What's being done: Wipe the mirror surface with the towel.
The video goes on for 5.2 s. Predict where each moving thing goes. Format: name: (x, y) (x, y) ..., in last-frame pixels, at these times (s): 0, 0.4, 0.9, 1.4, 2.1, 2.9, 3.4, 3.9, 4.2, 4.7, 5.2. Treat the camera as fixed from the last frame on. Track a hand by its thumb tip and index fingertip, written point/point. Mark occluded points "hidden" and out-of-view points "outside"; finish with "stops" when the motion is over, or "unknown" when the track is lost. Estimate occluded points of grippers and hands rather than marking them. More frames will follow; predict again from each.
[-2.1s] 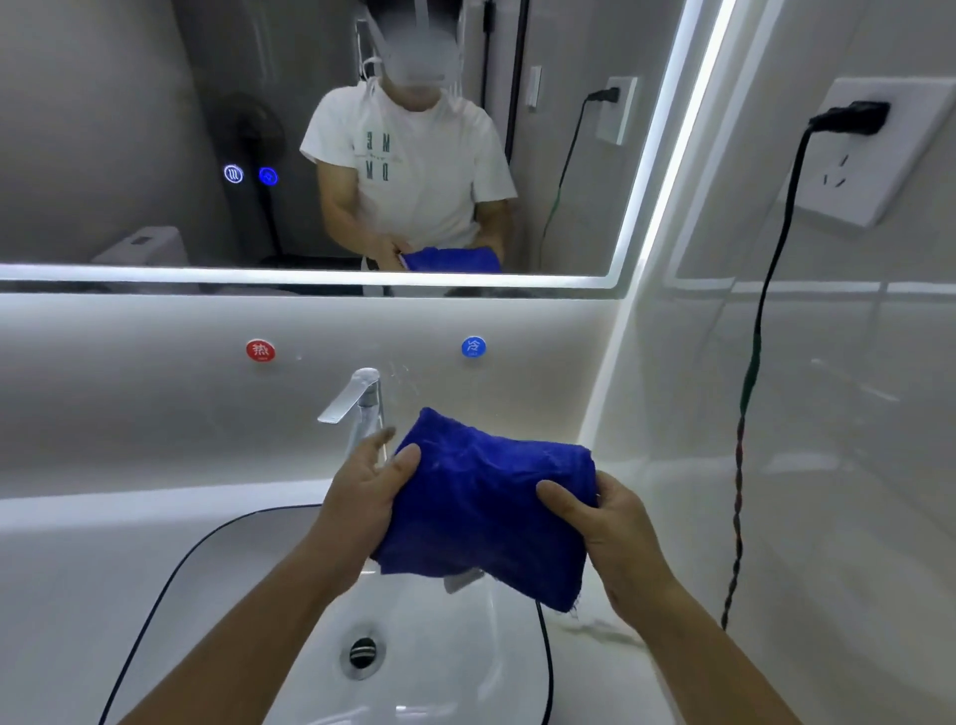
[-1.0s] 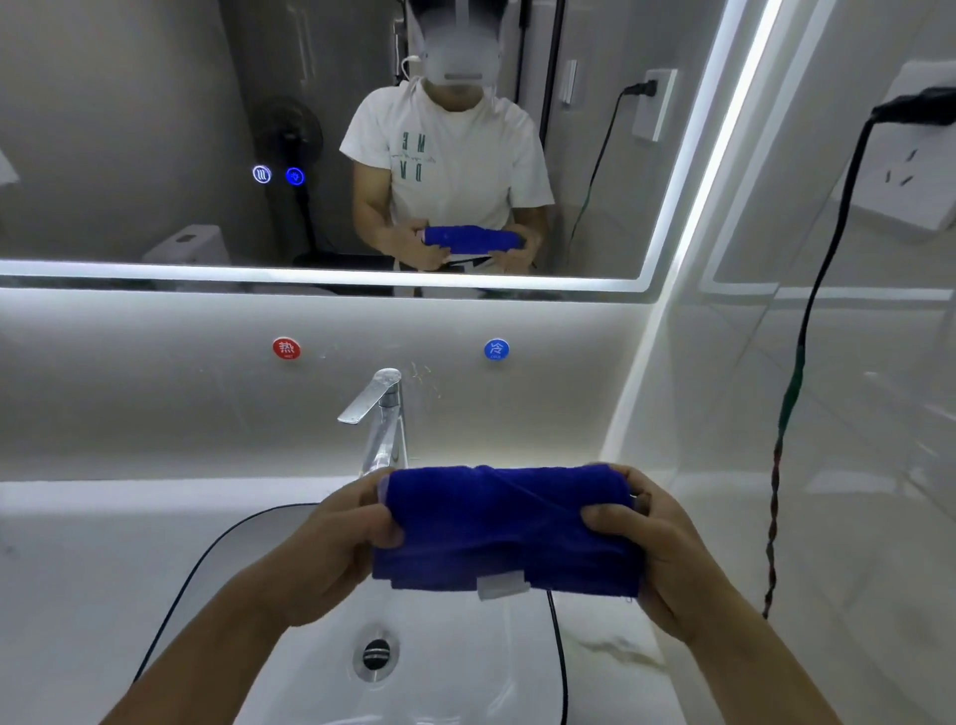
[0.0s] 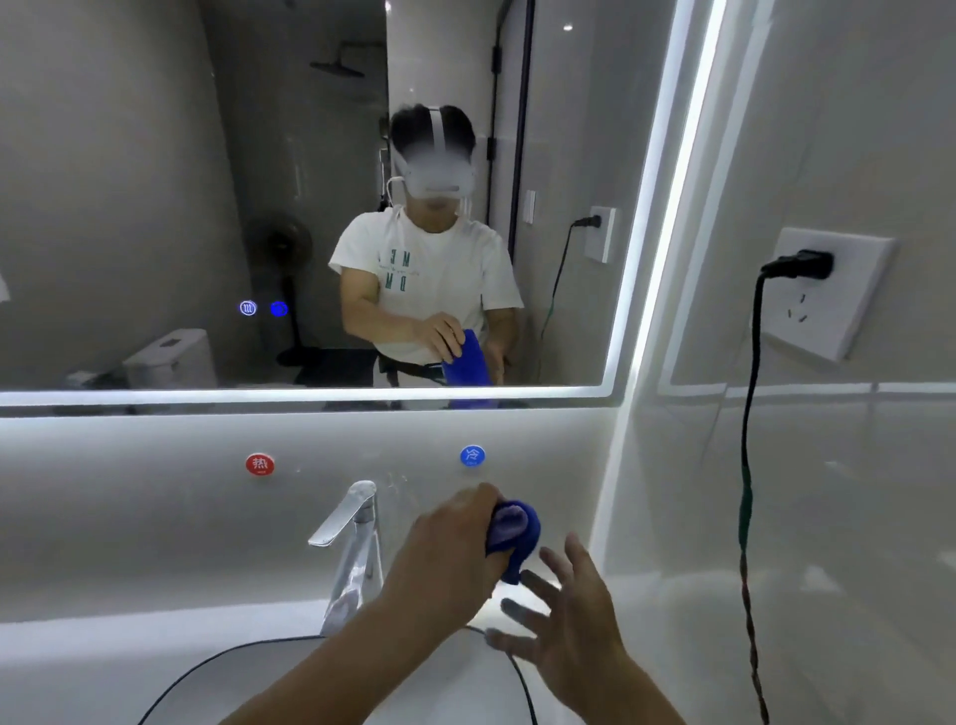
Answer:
blue folded towel: (512, 538) (572, 437) (606, 312) (606, 301) (630, 209) (551, 338) (445, 367) (563, 350) (500, 369) (622, 305) (523, 250)
left hand: (513, 519)/(498, 521) (520, 474)/(529, 444) (498, 367)/(485, 335) (505, 295)/(499, 239) (504, 264)/(495, 200) (434, 287)/(418, 229) (416, 291)/(394, 230) (460, 281)/(442, 216) (483, 274)/(465, 209) (491, 262)/(479, 189) (487, 173)/(476, 85)
right hand: (554, 534)/(521, 545) (597, 406)/(578, 399) (574, 331)/(613, 299) (575, 312)/(610, 276) (611, 206)/(648, 161) (521, 356)/(555, 325) (430, 403)/(411, 360) (534, 369)/(567, 338) (483, 403)/(469, 359) (609, 312)/(640, 270) (487, 264)/(509, 202)

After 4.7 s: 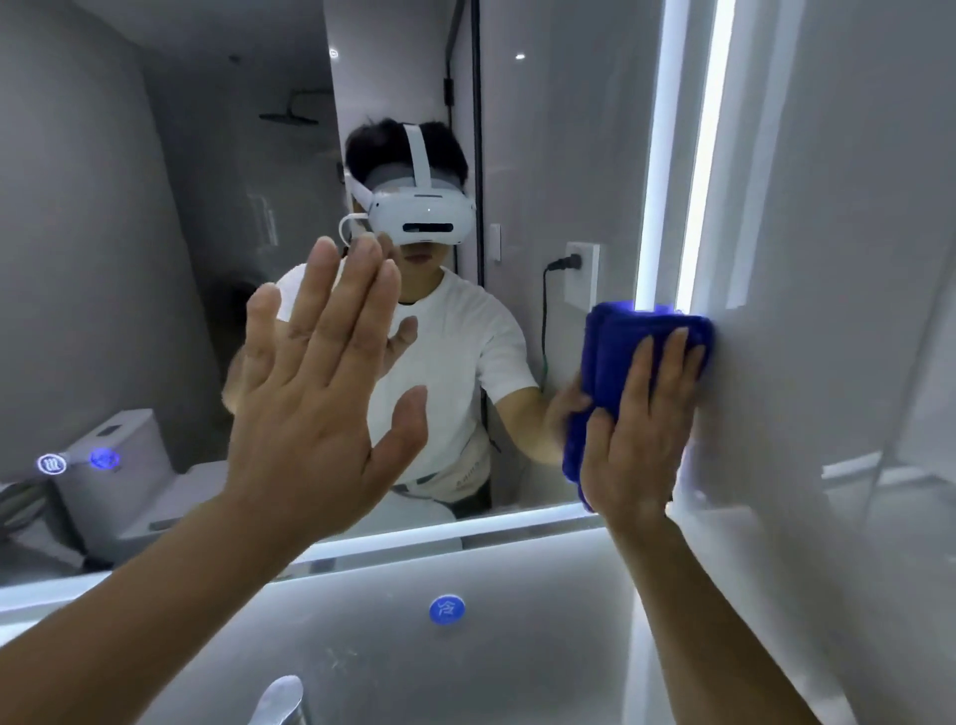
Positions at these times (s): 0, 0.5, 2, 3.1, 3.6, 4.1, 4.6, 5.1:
blue folded towel: (635, 392) (477, 332) (556, 113) outside outside outside outside outside
left hand: (414, 376)/(375, 257) (386, 228)/(343, 78) (314, 39)/outside outside outside unknown
right hand: (615, 401)/(654, 340) (426, 354)/(444, 265) (502, 129)/(562, 8) outside outside outside outside outside

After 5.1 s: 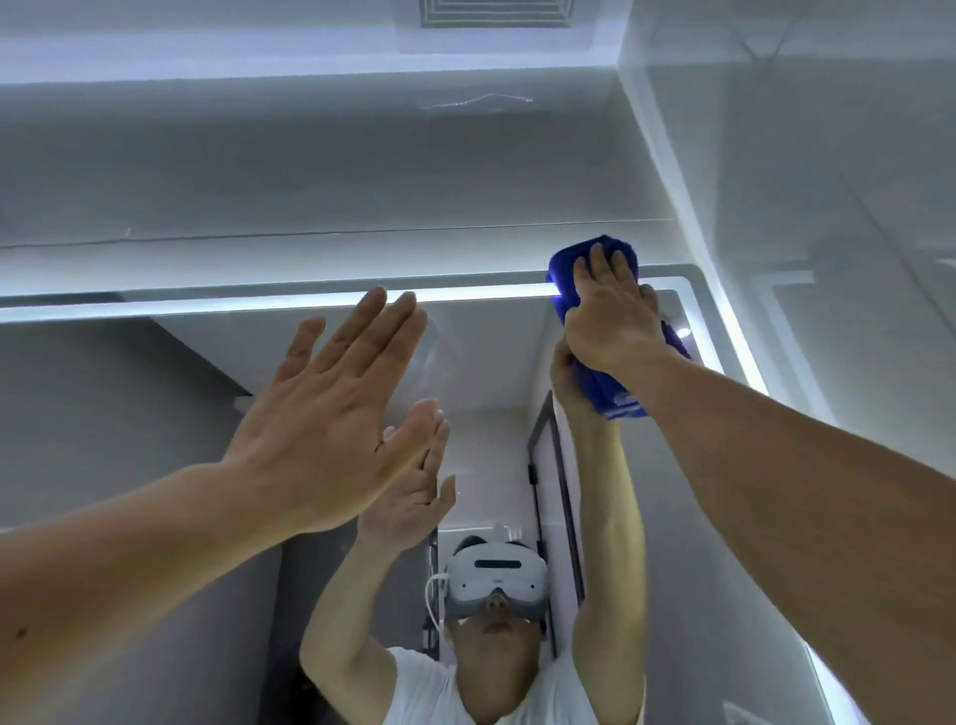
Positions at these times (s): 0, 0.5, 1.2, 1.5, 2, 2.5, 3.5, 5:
blue folded towel: (612, 323) (514, 401) (674, 372) (612, 488) (640, 622) (651, 600) (347, 548) (391, 388)
left hand: (420, 391)/(404, 287) (453, 408)/(429, 313) (472, 463)/(452, 361) (469, 532)/(455, 424) (475, 568)/(458, 453) (410, 603)/(399, 485) (410, 567)/(357, 488) (421, 374)/(434, 314)
right hand: (582, 309)/(585, 254) (474, 415)/(442, 359) (649, 367)/(640, 304) (578, 508)/(563, 423) (616, 660)/(565, 581) (610, 615)/(616, 515) (390, 495)/(349, 521) (564, 458)/(556, 392)

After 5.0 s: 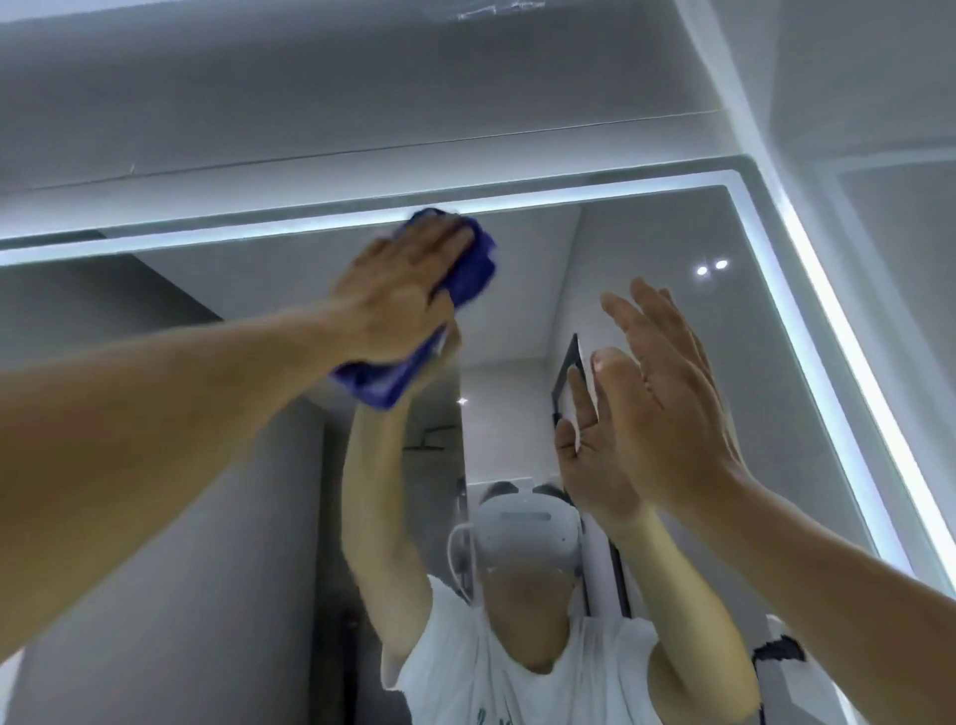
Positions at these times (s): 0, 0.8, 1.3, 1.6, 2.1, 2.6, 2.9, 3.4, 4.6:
blue folded towel: (418, 306) (430, 714) (372, 257) (312, 293) (365, 352) (391, 352) (437, 677) (482, 333) (310, 447)
left hand: (449, 289)/(459, 225) outside (406, 229)/(404, 175) (349, 268)/(309, 209) (392, 364)/(406, 275) (440, 361)/(440, 282) outside/(525, 664) (523, 336)/(522, 259) (331, 471)/(344, 384)
right hand: (614, 350)/(600, 287) (626, 398)/(604, 338) (569, 402)/(550, 355) (555, 388)/(534, 343) (491, 386)/(494, 322) (645, 409)/(658, 335) (684, 505)/(678, 421) (747, 515)/(731, 433) (487, 671)/(525, 546)

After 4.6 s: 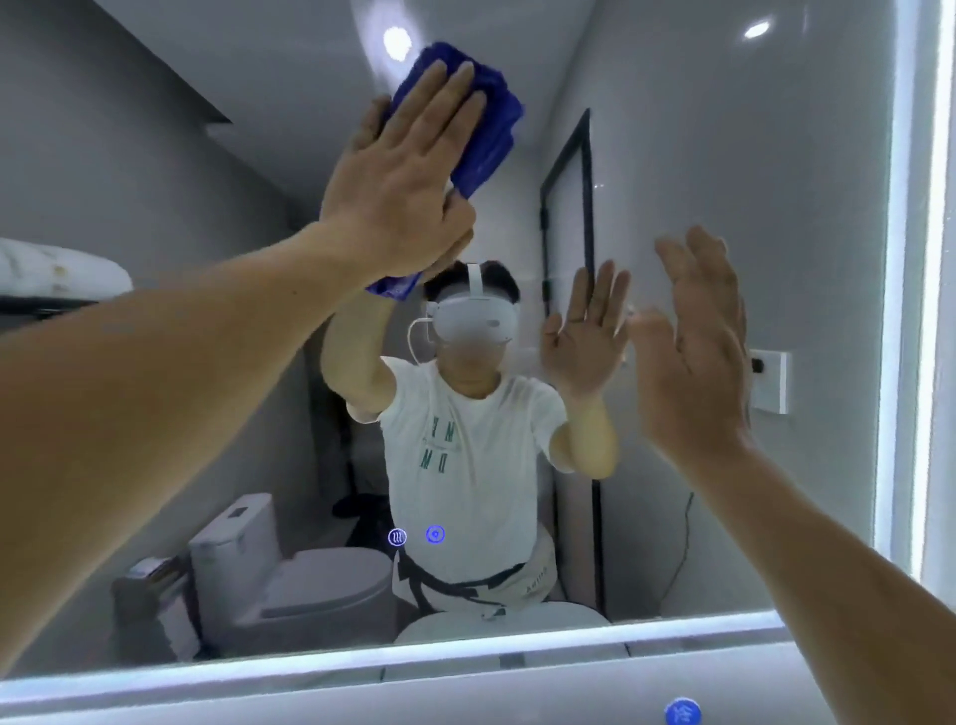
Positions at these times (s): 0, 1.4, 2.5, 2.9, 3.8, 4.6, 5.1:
blue folded towel: (433, 161) (514, 594) (503, 626) (374, 616) (478, 593) (270, 510) (305, 400)
left hand: (457, 186)/(464, 93) (524, 662)/(578, 608) (510, 673)/(567, 635) (384, 657)/(442, 617) (489, 631)/(548, 602) (309, 492)/(269, 447) (358, 400)/(303, 346)
right hand: (646, 308)/(663, 236) (717, 505)/(729, 454) (716, 555)/(732, 502) (556, 543)/(571, 476) (614, 523)/(631, 462) (535, 494)/(550, 427) (603, 490)/(614, 425)

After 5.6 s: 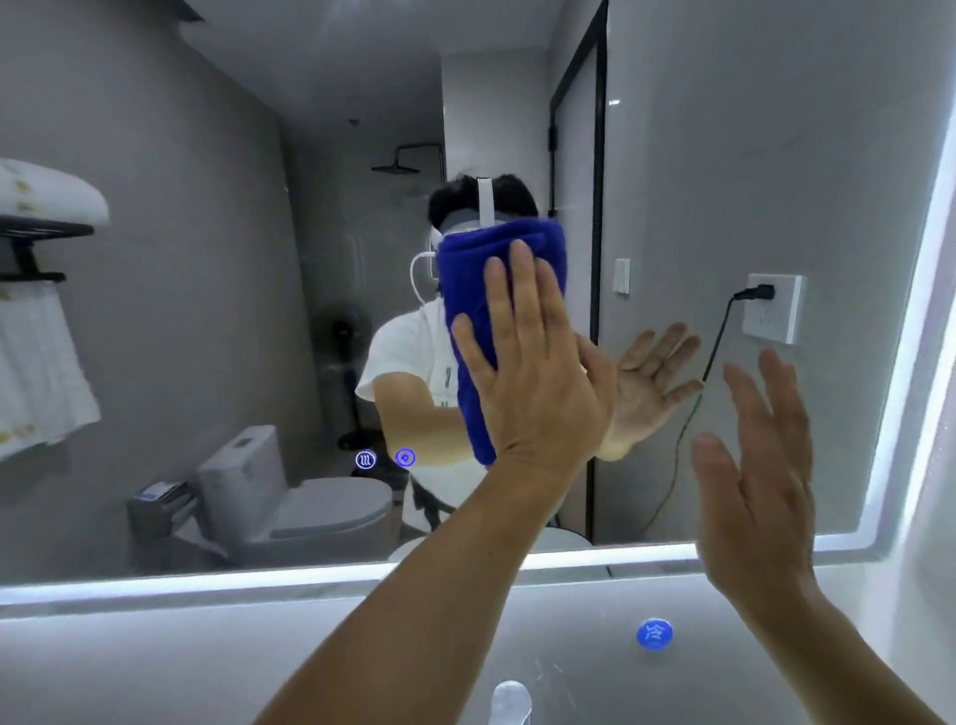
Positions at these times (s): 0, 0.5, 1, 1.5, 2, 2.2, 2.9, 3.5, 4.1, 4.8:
blue folded towel: (505, 329) (450, 252) (226, 104) (342, 280) (227, 89) (346, 268) outside (397, 51) outside outside
left hand: (567, 338)/(525, 263) (484, 296)/(504, 204) (294, 129)/outside (380, 344)/(400, 252) (292, 97)/outside (391, 326)/(415, 243) outside (440, 98)/outside outside outside
right hand: (715, 431)/(734, 362) (614, 322)/(641, 257) (511, 179)/(540, 79) (507, 281)/(539, 192) (494, 165)/(536, 78) (460, 131)/(496, 24) (491, 2)/outside outside outside outside

